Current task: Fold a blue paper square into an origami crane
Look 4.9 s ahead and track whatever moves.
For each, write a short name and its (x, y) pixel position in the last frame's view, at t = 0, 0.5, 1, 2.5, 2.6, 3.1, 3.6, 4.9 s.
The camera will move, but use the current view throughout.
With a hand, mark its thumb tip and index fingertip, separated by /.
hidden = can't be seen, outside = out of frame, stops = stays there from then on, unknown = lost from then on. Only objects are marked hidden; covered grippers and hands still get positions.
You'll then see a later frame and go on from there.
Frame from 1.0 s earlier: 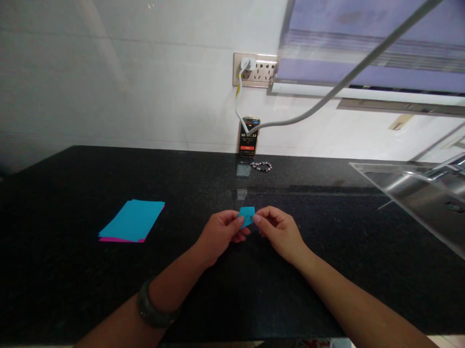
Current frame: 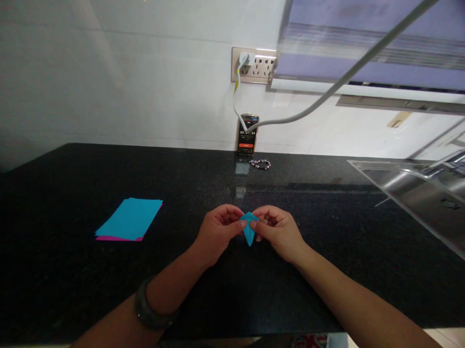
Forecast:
folded blue origami paper: (248, 227) (250, 226) (249, 224) (251, 226) (252, 228) (250, 215) (251, 227) (248, 229)
left hand: (250, 223)/(244, 218) (248, 221)/(249, 216) (249, 221)/(250, 219) (248, 221)/(249, 224) (249, 221)/(249, 226) (252, 221)/(250, 220) (253, 225)/(256, 240) (247, 222)/(244, 218)
right hand: (250, 224)/(252, 219) (255, 221)/(255, 220) (253, 221)/(248, 216) (250, 223)/(252, 230) (250, 223)/(253, 231) (258, 214)/(257, 231) (257, 225)/(250, 224) (251, 224)/(251, 219)

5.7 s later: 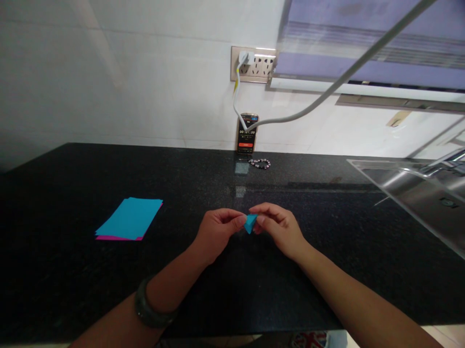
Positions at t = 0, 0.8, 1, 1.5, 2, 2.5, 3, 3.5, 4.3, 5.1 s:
folded blue origami paper: (250, 223) (249, 228) (248, 229) (250, 224) (250, 227) (245, 227) (245, 213) (245, 222) (247, 217) (246, 211)
left hand: (248, 218)/(248, 219) (249, 220)/(248, 222) (248, 220)/(248, 223) (248, 218)/(247, 220) (248, 220)/(248, 221) (245, 216)/(245, 221) (242, 211)/(241, 215) (243, 214)/(244, 217) (248, 219)/(248, 220) (241, 212)/(242, 214)
right hand: (255, 218)/(250, 213) (252, 221)/(251, 223) (252, 221)/(251, 225) (247, 223)/(250, 225) (252, 218)/(252, 232) (252, 218)/(250, 227) (251, 221)/(251, 226) (248, 225)/(247, 221) (251, 217)/(252, 217) (252, 216)/(253, 221)

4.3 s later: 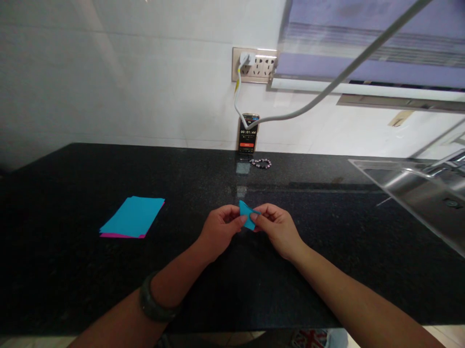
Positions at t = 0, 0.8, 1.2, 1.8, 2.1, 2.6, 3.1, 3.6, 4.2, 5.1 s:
folded blue origami paper: (248, 216) (247, 210) (244, 208) (247, 214) (242, 208) (242, 208) (242, 208) (248, 211) (249, 212) (249, 215)
left hand: (248, 217)/(248, 218) (241, 211)/(243, 213) (240, 209)/(240, 210) (243, 209)/(250, 214) (239, 205)/(247, 207) (239, 205)/(247, 207) (238, 205)/(247, 208) (246, 209)/(253, 213) (252, 222)/(253, 215) (250, 220)/(253, 210)
right hand: (252, 216)/(253, 216) (252, 215)/(254, 220) (253, 214)/(252, 219) (257, 212)/(255, 212) (258, 215)/(249, 202) (258, 217)/(248, 204) (256, 219)/(246, 205) (259, 215)/(254, 212) (260, 213)/(258, 212) (254, 222)/(247, 213)

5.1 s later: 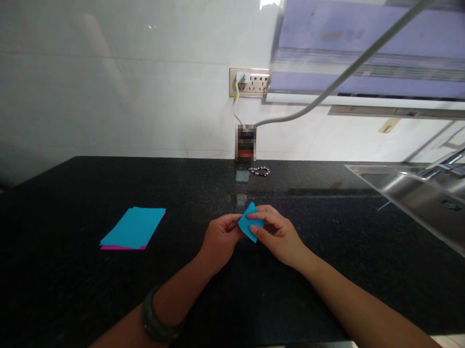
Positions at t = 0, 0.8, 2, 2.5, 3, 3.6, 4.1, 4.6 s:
folded blue origami paper: (250, 222) (251, 232) (253, 235) (255, 233) (254, 235) stops
left hand: (251, 227)/(253, 217) (251, 231)/(254, 220) (252, 228)/(253, 225) stops
right hand: (254, 229)/(248, 219) (252, 226)/(251, 221) (252, 230)/(253, 230) (253, 228)/(255, 229) (256, 228)/(254, 224) (262, 228)/(254, 228) stops

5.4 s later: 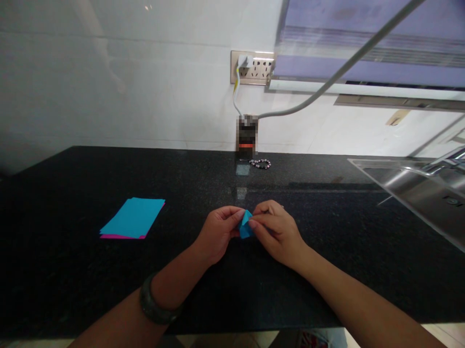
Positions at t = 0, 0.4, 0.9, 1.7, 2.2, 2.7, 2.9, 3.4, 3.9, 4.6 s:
folded blue origami paper: (246, 224) (246, 230) (244, 223) (245, 214) (240, 222) (242, 222) (242, 221) (242, 220) (242, 220) (245, 228)
left hand: (246, 212)/(248, 216) (247, 220)/(245, 210) (245, 214)/(244, 214) (254, 221)/(254, 213) (246, 216)/(247, 211) (247, 214)/(249, 211) (245, 213)/(247, 209) (240, 207)/(249, 210) (241, 210)/(249, 211) (246, 216)/(245, 220)
right hand: (254, 224)/(249, 226) (250, 220)/(249, 219) (247, 226)/(244, 220) (251, 216)/(250, 210) (249, 225)/(247, 213) (255, 222)/(244, 212) (254, 222)/(244, 215) (253, 224)/(246, 222) (251, 225)/(245, 224) (250, 217)/(248, 219)

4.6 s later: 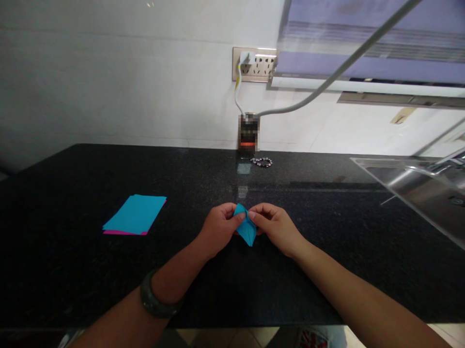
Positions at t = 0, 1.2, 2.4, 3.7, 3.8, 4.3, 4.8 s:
folded blue origami paper: (246, 225) (245, 222) (252, 220) (256, 222) stops
left hand: (247, 214)/(246, 217) (250, 217)/(248, 216) (251, 216)/(253, 208) (251, 218)/(255, 215) stops

